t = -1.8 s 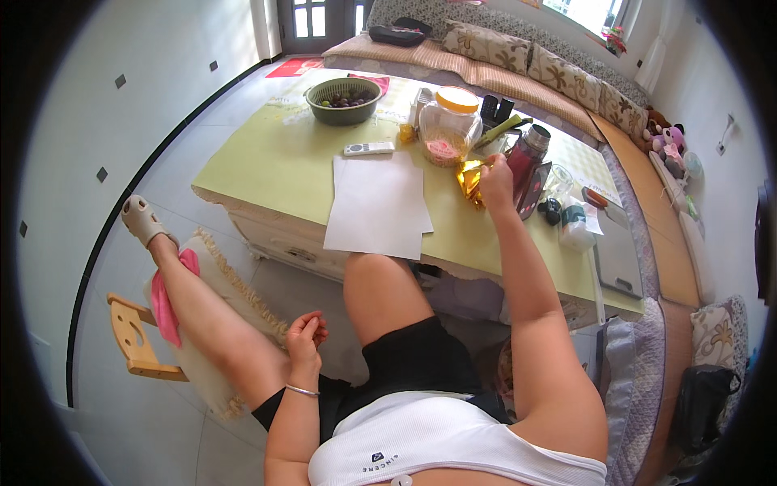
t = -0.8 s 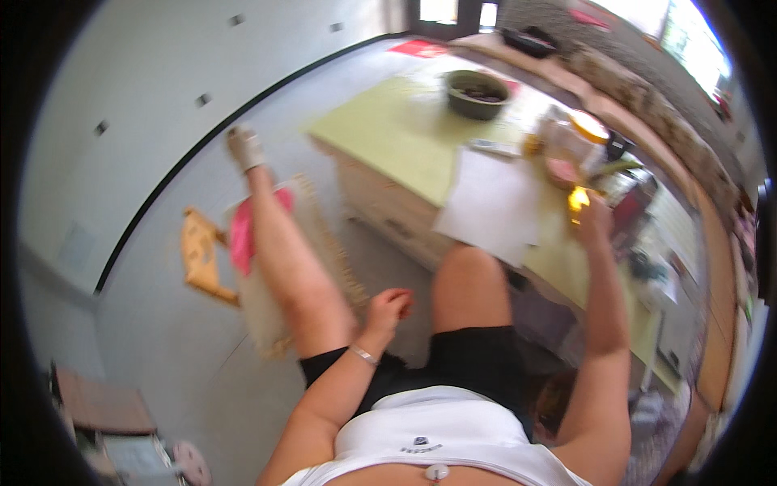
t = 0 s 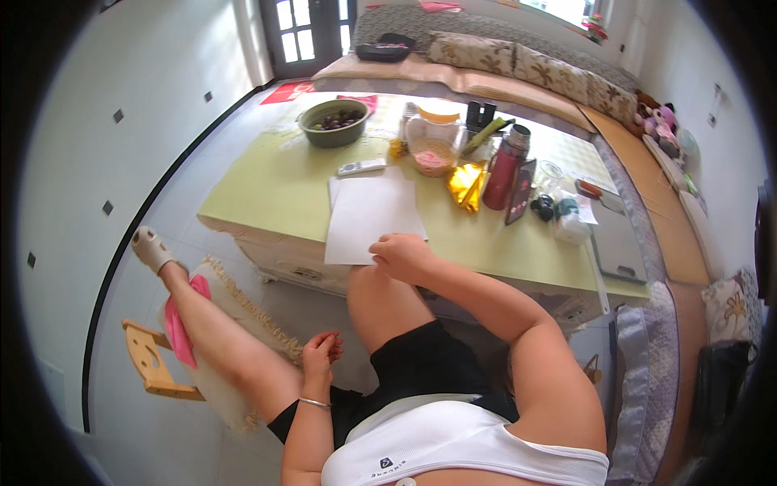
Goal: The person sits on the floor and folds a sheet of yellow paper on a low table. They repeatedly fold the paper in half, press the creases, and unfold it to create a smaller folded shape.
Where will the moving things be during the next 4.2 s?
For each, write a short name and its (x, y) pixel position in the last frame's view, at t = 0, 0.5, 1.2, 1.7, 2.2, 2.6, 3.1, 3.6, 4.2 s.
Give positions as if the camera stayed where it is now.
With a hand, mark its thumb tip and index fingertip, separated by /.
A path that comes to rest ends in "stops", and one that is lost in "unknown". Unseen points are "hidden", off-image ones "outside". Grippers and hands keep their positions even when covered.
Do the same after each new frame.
left hand: (331, 335)/(335, 333) (330, 336)/(334, 334) (335, 337)/(339, 336) (335, 335)/(332, 329) (334, 273)/(336, 232) (344, 247)/(340, 237) (335, 234)/(328, 218) (336, 236)/(338, 229) (335, 235)/(336, 231)
right hand: (376, 260)/(380, 258) (377, 271)/(368, 241) (408, 271)/(396, 235) (417, 267)/(399, 244) (422, 251)/(403, 235) (409, 220)/(408, 219) (410, 216)/(412, 195) (406, 214)/(404, 210) (404, 212)/(406, 210)

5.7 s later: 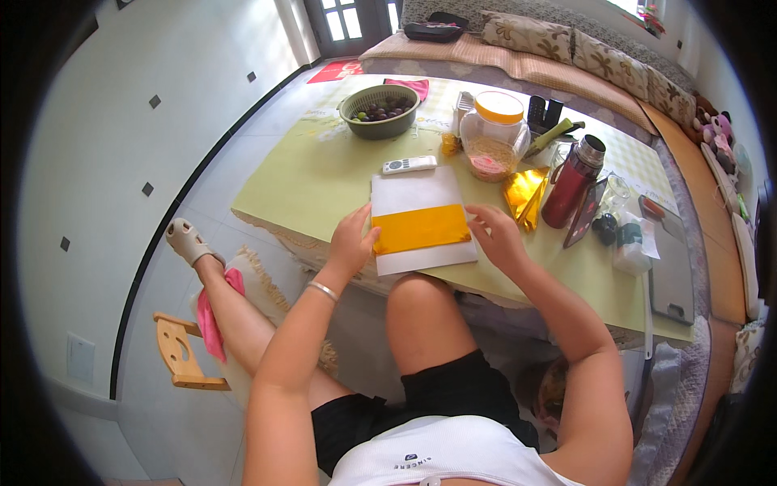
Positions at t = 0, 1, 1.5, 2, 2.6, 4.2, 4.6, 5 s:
gold foil paper sheet with white back: (420, 228) (423, 232) (431, 252) (434, 260) (436, 261) (428, 244) stops
left hand: (382, 229)/(370, 204) (379, 226)/(380, 232) (392, 249)/(387, 255) (394, 269)/(379, 272) (398, 272)/(386, 269) (441, 290)/(423, 243) (450, 291)/(425, 242) (429, 293)/(409, 245)
right hand: (469, 227)/(471, 201) (465, 213)/(464, 219) (472, 234)/(476, 241) (476, 252)/(483, 252) (477, 254)/(485, 254) (435, 282)/(434, 239) stops

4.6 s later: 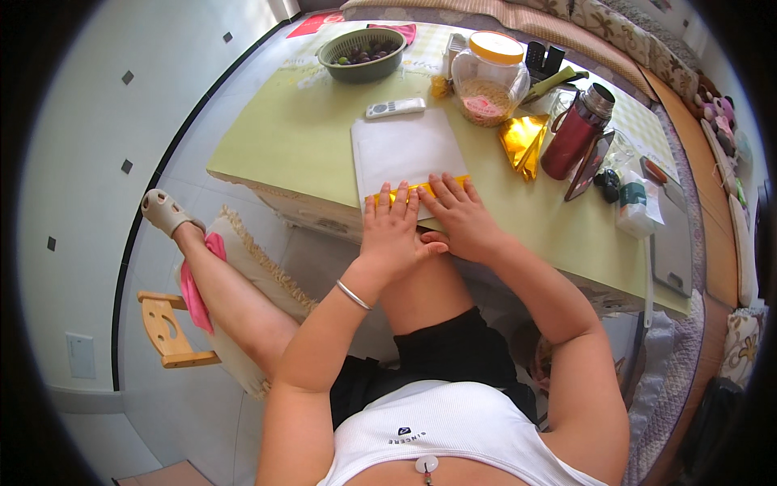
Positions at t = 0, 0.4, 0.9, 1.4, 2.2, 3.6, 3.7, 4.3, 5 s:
gold foil paper sheet with white back: (419, 191) (416, 193) (414, 192) (416, 192) (418, 189) (416, 192) (420, 190) (425, 192) (403, 192)
left hand: (441, 244)/(413, 190) (419, 246)/(395, 194) (469, 245)/(428, 183) (468, 238)/(421, 183) (451, 234)/(414, 184) (444, 236)/(415, 184) (447, 238)/(415, 184) (448, 236)/(413, 186) (429, 197)/(409, 193)
right hand: (426, 236)/(424, 188) (426, 234)/(426, 186) (435, 230)/(427, 185) (432, 230)/(433, 181) (405, 292)/(369, 242) (422, 254)/(409, 196) (434, 227)/(433, 174) (463, 216)/(466, 180) (480, 192)/(476, 178)

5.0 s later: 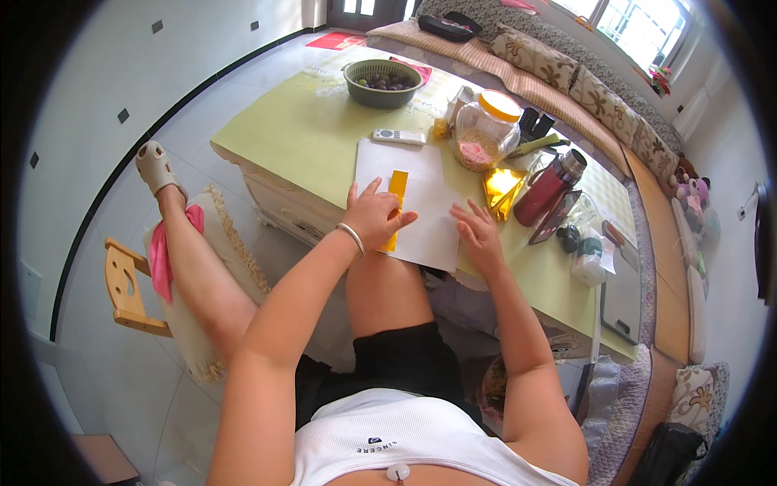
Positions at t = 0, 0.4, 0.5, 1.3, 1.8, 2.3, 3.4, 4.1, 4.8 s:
gold foil paper sheet with white back: (392, 209) (400, 184) (400, 186) (405, 210) (408, 208) (407, 210) (403, 202) stops
left hand: (415, 217)/(396, 212) (420, 219)/(402, 199) (429, 241)/(418, 211) (373, 236)/(379, 230) (375, 230)/(374, 224) (376, 215)/(369, 213) (410, 241)/(402, 206) stops
right hand: (458, 224)/(456, 211) (440, 253)/(440, 215) (440, 255)/(440, 215) (433, 267)/(434, 220) (440, 247)/(436, 237) (432, 218)/(431, 212) (438, 205)/(444, 207) (445, 204)/(450, 210) (446, 206)/(450, 211)

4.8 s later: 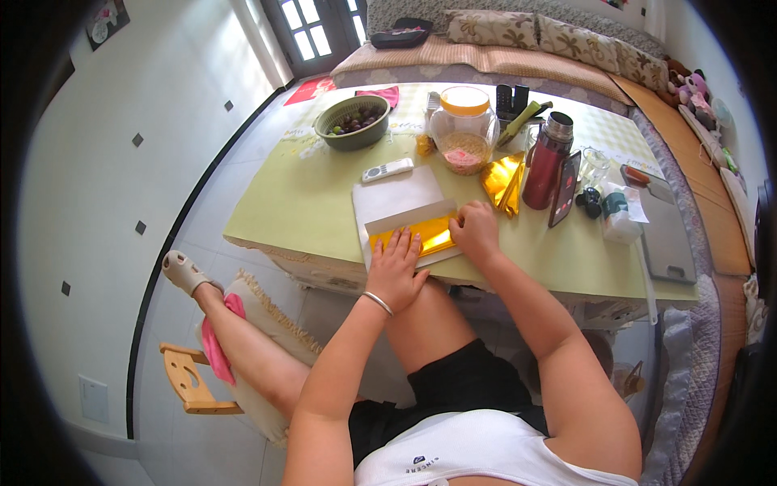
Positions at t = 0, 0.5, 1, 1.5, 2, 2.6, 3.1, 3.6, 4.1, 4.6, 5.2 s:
gold foil paper sheet with white back: (414, 233) (413, 233) (401, 228) (407, 230) (406, 229) (402, 234) (405, 233) (407, 233) (406, 233) (405, 228) (400, 226)
left hand: (425, 270)/(415, 234) (435, 277)/(424, 238) (422, 278)/(414, 238) (423, 278)/(415, 236) (425, 277)/(413, 235) (393, 277)/(362, 238) (440, 289)/(402, 243) (406, 274)/(379, 237) (418, 269)/(414, 256) (417, 262)/(413, 256) (410, 245)/(397, 249)
right hand: (454, 220)/(460, 223) (455, 220)/(460, 207) (400, 268)/(401, 220) (408, 273)/(416, 224) (411, 269)/(418, 224) (409, 271)/(416, 226) (413, 273)/(418, 227) (432, 279)/(433, 240) (438, 273)/(442, 257) (441, 262)/(440, 255) (431, 234)/(431, 223)

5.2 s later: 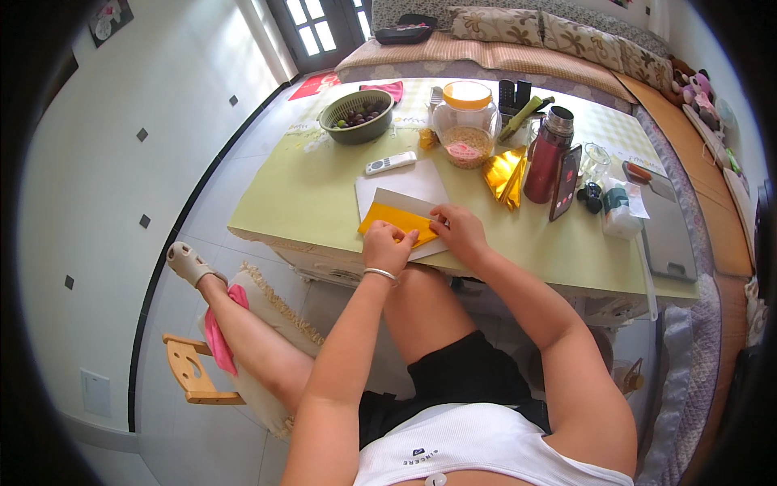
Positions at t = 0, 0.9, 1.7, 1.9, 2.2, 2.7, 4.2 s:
left hand: (413, 236)/(400, 240) (414, 237)/(405, 242) (412, 233)/(402, 237) (413, 233)/(402, 237) (388, 240)/(388, 231) (382, 264)/(389, 254) (379, 242)/(369, 228)
right hand: (433, 226)/(434, 215) (438, 222)/(438, 210) (416, 270)/(421, 227) (414, 270)/(421, 226) (414, 278)/(409, 235) (433, 251)/(422, 247) (410, 240)/(420, 239)

